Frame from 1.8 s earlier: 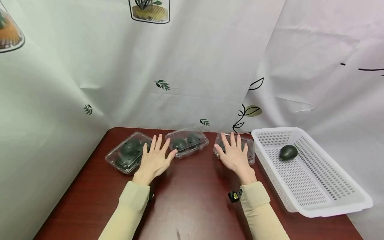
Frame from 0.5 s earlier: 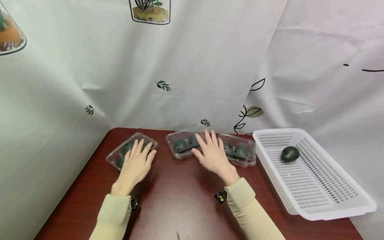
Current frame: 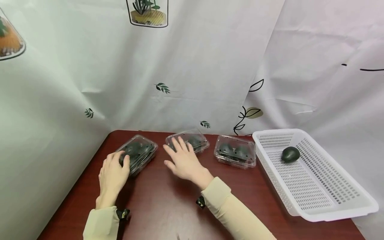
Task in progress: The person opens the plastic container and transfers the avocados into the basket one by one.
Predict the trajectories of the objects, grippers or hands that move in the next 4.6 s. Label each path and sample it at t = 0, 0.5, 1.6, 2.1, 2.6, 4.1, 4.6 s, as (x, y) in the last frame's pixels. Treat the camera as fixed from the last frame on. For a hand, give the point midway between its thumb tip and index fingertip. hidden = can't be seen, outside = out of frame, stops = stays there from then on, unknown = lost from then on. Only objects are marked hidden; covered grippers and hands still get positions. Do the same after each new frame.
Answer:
left hand: (121, 155) (103, 163) (112, 171) stops
right hand: (160, 154) (141, 162) (123, 176) (121, 176) (121, 175) (122, 174) (119, 169)

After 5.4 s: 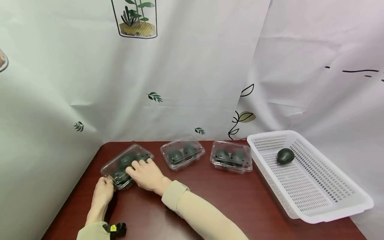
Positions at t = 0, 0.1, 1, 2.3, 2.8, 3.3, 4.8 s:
right hand: (129, 174) (131, 171) (136, 160) (129, 139) (123, 134) (126, 140) (114, 176)

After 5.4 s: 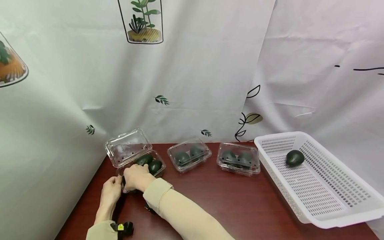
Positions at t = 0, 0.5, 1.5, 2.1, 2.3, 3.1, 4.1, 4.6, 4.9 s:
dark green avocado: (130, 180) (130, 179) (129, 164) (180, 138) (194, 134) (254, 125) (279, 152) (277, 158) (277, 158)
right hand: (120, 189) (121, 186) (124, 168) (176, 142) (191, 138) (252, 127) (276, 154) (272, 158) (272, 160)

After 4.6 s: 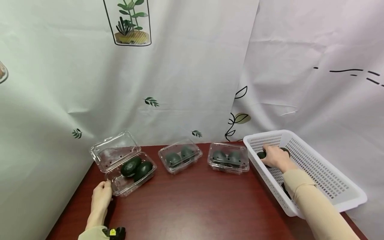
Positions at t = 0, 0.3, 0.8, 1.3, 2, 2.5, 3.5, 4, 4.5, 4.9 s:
right hand: (260, 156) (260, 157) (259, 156) (259, 150) (248, 132) (212, 135) (140, 158) (126, 165) (118, 171) (119, 174)

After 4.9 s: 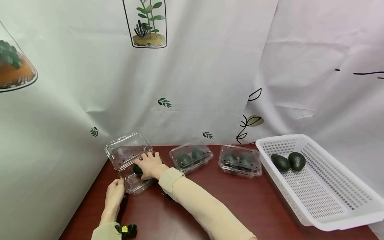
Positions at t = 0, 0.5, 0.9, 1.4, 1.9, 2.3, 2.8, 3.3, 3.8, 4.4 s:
dark green avocado: (141, 168) (141, 167) (140, 167) (137, 164) (151, 152) (168, 143) (199, 132) (228, 126) (257, 128) (289, 143)
right hand: (132, 173) (134, 170) (133, 170) (132, 167) (146, 154) (163, 145) (194, 134) (225, 129) (255, 131) (287, 146)

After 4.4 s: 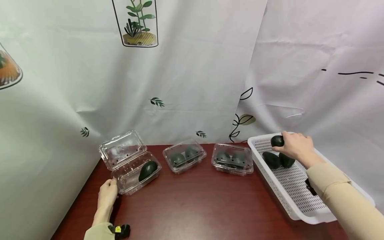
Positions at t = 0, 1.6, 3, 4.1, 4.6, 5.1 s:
dark green avocado: (279, 141) (298, 176) (295, 171) stops
right hand: (278, 144) (293, 174) (285, 155) (208, 134) (174, 144) (150, 156)

